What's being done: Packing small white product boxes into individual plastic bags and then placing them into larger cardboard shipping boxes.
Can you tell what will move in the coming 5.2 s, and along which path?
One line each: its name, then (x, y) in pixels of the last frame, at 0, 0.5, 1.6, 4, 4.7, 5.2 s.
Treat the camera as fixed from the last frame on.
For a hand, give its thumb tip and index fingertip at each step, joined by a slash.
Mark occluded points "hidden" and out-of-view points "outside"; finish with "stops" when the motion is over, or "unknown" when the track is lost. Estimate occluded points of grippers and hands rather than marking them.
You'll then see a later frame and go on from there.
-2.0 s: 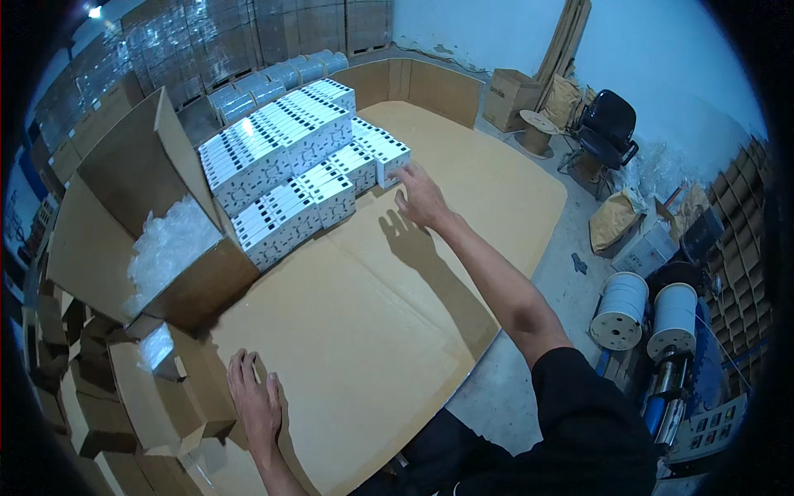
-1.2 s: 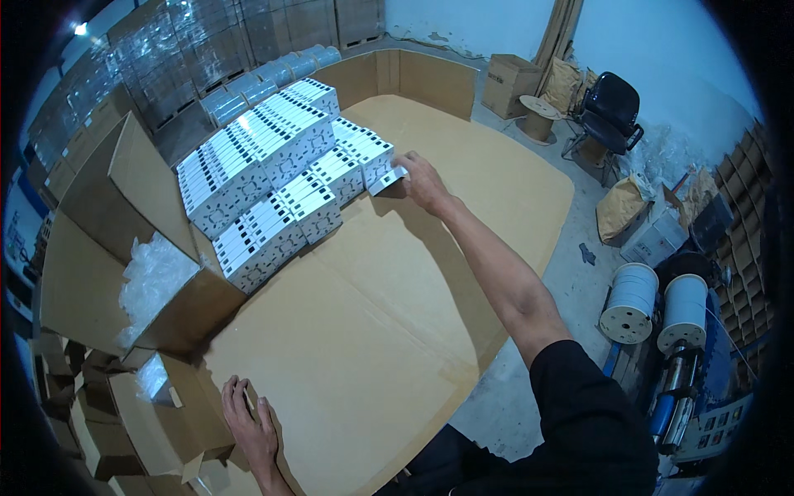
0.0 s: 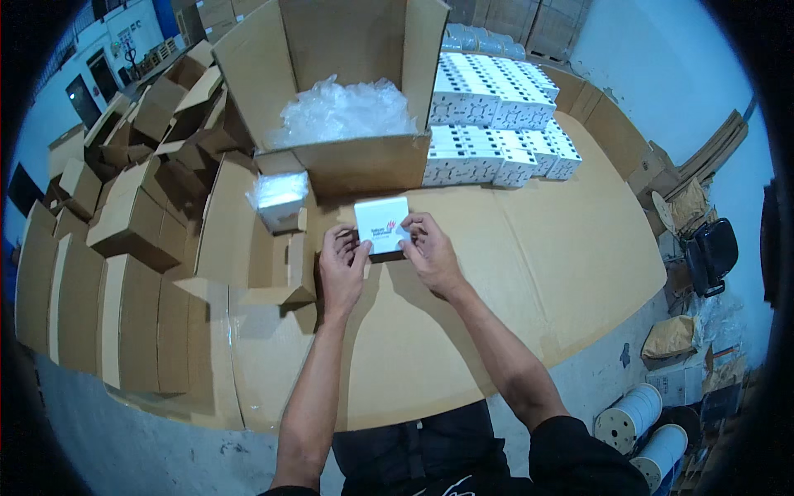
left hand: (369, 244)/(356, 230) (374, 254)/(362, 230) (344, 85)/(350, 84) (375, 274)/(380, 280) (381, 274)/(386, 276) (419, 315)/(394, 273)
right hand: (402, 246)/(404, 226) (412, 250)/(414, 216) (439, 240)/(439, 220) (433, 280)/(428, 289) (412, 284)/(413, 273) (404, 277)/(406, 271)

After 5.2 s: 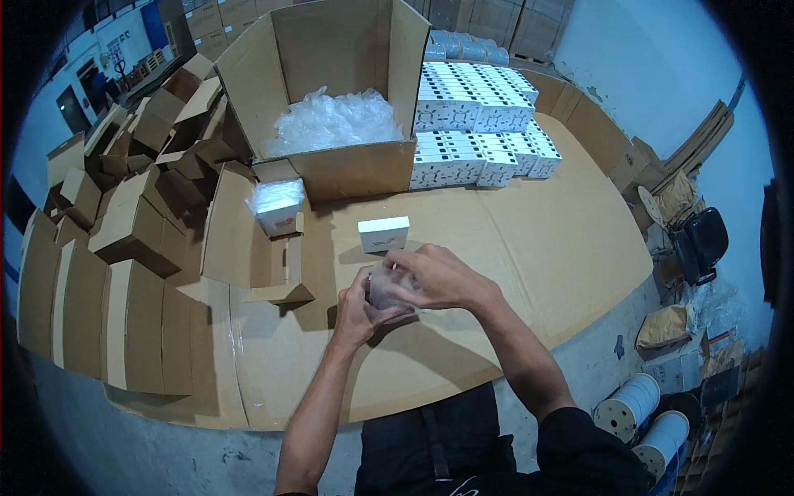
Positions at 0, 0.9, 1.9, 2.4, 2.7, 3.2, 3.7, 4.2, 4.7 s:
small white product box: (383, 234) (383, 234) (383, 234) (383, 234) (383, 234) (398, 229) (411, 202) (401, 238) (381, 259)
clear plastic bag: (390, 290) (383, 280) (390, 273) (373, 279) (382, 269) (371, 271) (376, 274) stops
left hand: (410, 309)/(384, 270) (395, 314)/(383, 279) (395, 303)/(386, 277) (394, 299)/(379, 259) (393, 302)/(373, 262) (383, 293)/(361, 255) (385, 297)/(365, 261) (388, 299)/(369, 267) (362, 261)/(363, 257)
right hand: (394, 272)/(396, 267) (406, 287)/(389, 254) (417, 270)/(427, 225) (386, 303)/(374, 278) (429, 219)/(425, 192) (415, 235)/(410, 215) (428, 220)/(436, 214) (422, 232)/(429, 221) (399, 241)/(403, 237)

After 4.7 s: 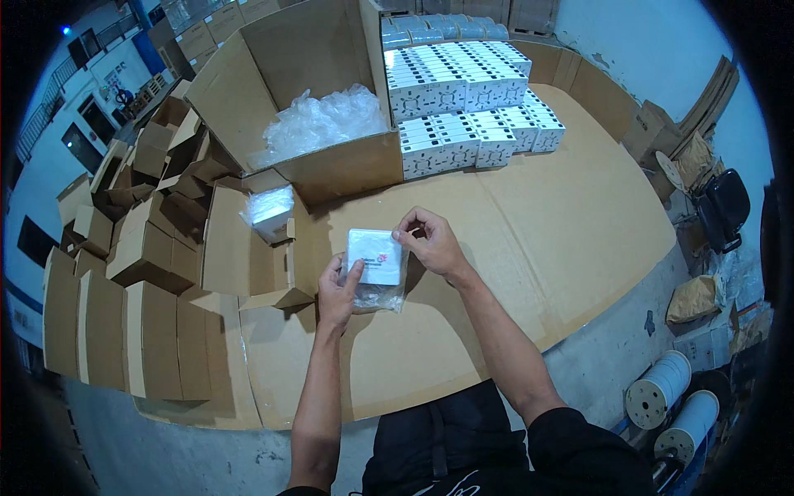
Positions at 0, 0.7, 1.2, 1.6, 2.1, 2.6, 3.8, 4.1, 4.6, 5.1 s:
small white product box: (375, 257) (382, 266) (378, 249) (381, 252) (382, 255) (378, 255) (388, 247) (337, 202) (268, 218) (272, 216)
clear plastic bag: (376, 278) (382, 265) (378, 246) (379, 248) (379, 253) (375, 251) (385, 248) (332, 203) (263, 218) (267, 216)
left hand: (359, 260)/(362, 256) (355, 244)/(365, 241) (349, 245)/(354, 235) (370, 253)/(365, 238) (363, 248)/(359, 249) (360, 246)/(352, 254) (376, 282)/(348, 255) (389, 346)/(360, 314) (382, 342)/(362, 316) (381, 340)/(360, 312)
right hand: (394, 237)/(398, 231) (397, 228)/(387, 230) (387, 251)/(389, 213) (392, 250)/(385, 226) (397, 240)/(402, 234) (398, 249)/(390, 246) (410, 243)/(409, 231) (374, 194)/(368, 182) (297, 202)/(290, 190) (300, 198)/(289, 192)

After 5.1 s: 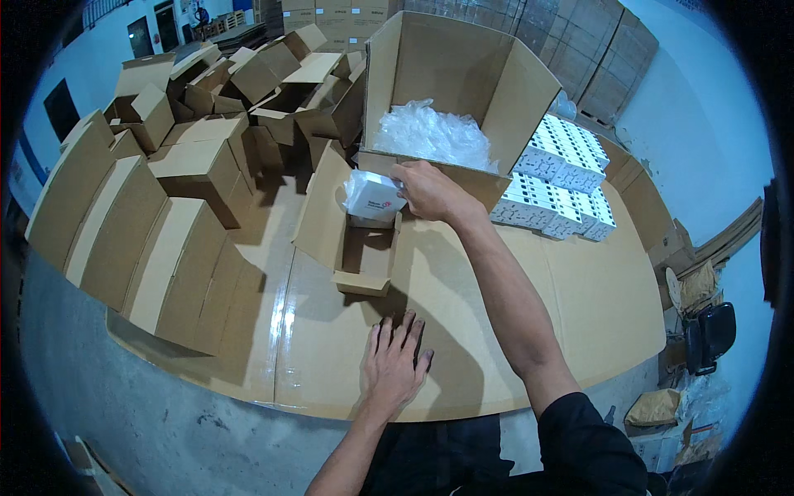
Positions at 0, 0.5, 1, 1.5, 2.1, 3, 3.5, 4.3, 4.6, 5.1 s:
small white product box: (562, 226) (562, 226) (562, 226) (562, 226) (557, 225) (477, 256) (461, 250) (467, 253) stops
left hand: (428, 351)/(416, 321) (428, 355)/(416, 323) (428, 327)/(423, 294) (444, 277)/(441, 251) (446, 277)/(444, 252) (446, 250)/(445, 246) (441, 259)/(439, 239) (458, 195)/(454, 190) (410, 141)/(392, 124) (414, 105)/(406, 103)
right hand: (403, 195)/(394, 184) (377, 212)/(376, 195) (446, 230)/(455, 208) (554, 235)/(574, 225) (549, 232)/(572, 215) (482, 270)/(490, 252) (470, 266)/(485, 253) (492, 272)/(497, 249) (486, 273)/(490, 254) (485, 270)/(489, 253)

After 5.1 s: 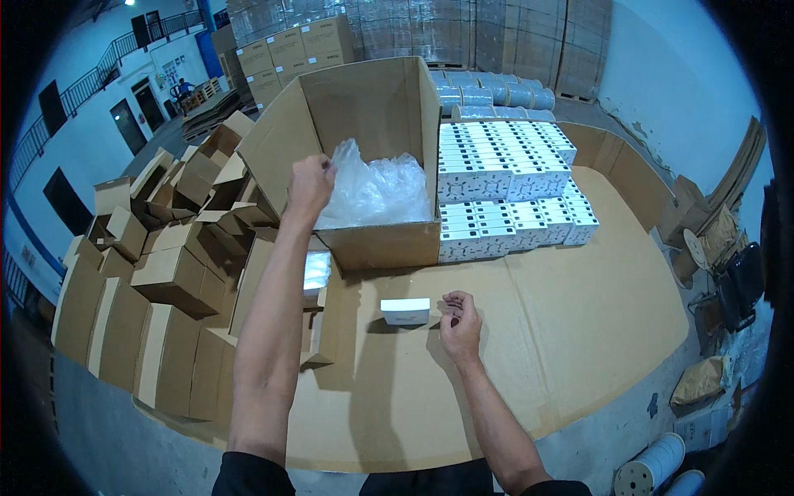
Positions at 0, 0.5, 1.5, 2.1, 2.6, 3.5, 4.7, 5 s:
clear plastic bag: (347, 174) (397, 280) (416, 372) (401, 368) (398, 372) (402, 364) (405, 348) (404, 341)
left hand: (333, 170)/(328, 170) (366, 281)/(362, 274) (407, 371)/(405, 363) (410, 374)/(395, 357) (422, 382)/(392, 352) (416, 383)/(403, 352) (413, 374)/(382, 333) (410, 367)/(379, 328)
right hand: (450, 314)/(451, 297) (450, 330)/(454, 316) (431, 369)/(433, 371) (405, 371)/(411, 357) (389, 362)/(385, 353) (416, 357)/(413, 347) (440, 306)/(435, 277) (434, 309)/(425, 289)

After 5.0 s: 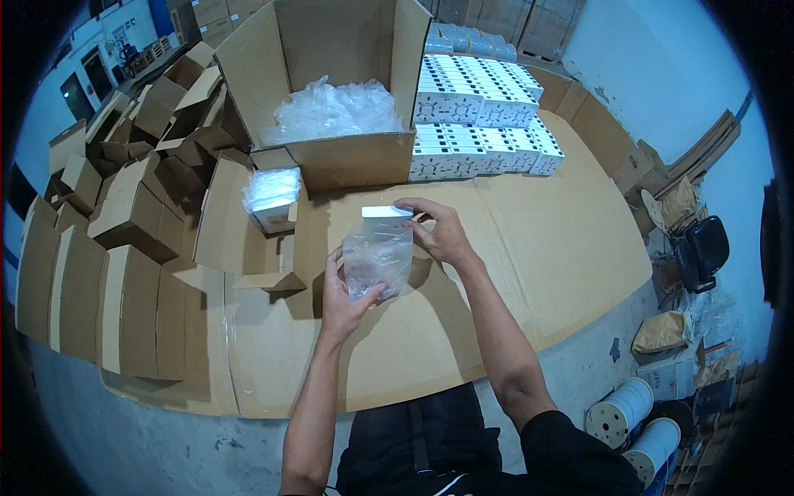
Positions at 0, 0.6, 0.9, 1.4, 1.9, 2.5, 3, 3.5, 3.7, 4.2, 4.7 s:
small white product box: (387, 221) (389, 188) (388, 201) (389, 225) (373, 238) (379, 251) (380, 242) (385, 252) stops
clear plastic bag: (377, 260) (377, 258) (377, 259) (378, 258) (376, 257) (379, 249) (380, 238) (383, 249) stops
left hand: (387, 287)/(350, 248) (384, 279)/(353, 244) (384, 279)/(353, 245) (386, 279)/(357, 244) (366, 247)/(361, 238) (352, 228)/(363, 224) (342, 228)/(354, 223) (375, 245)/(372, 235) (371, 246)/(369, 239) (366, 240)/(356, 244) (351, 234)/(347, 240)
right hand: (406, 226)/(397, 204) (423, 198)/(433, 191) (419, 208)/(429, 202) (417, 214)/(426, 205) (403, 219)/(403, 205) (406, 225)/(393, 219) (389, 245)/(397, 209) (396, 247)/(392, 232) (400, 241)/(395, 238) (406, 236)/(411, 212) (399, 250)/(395, 234)

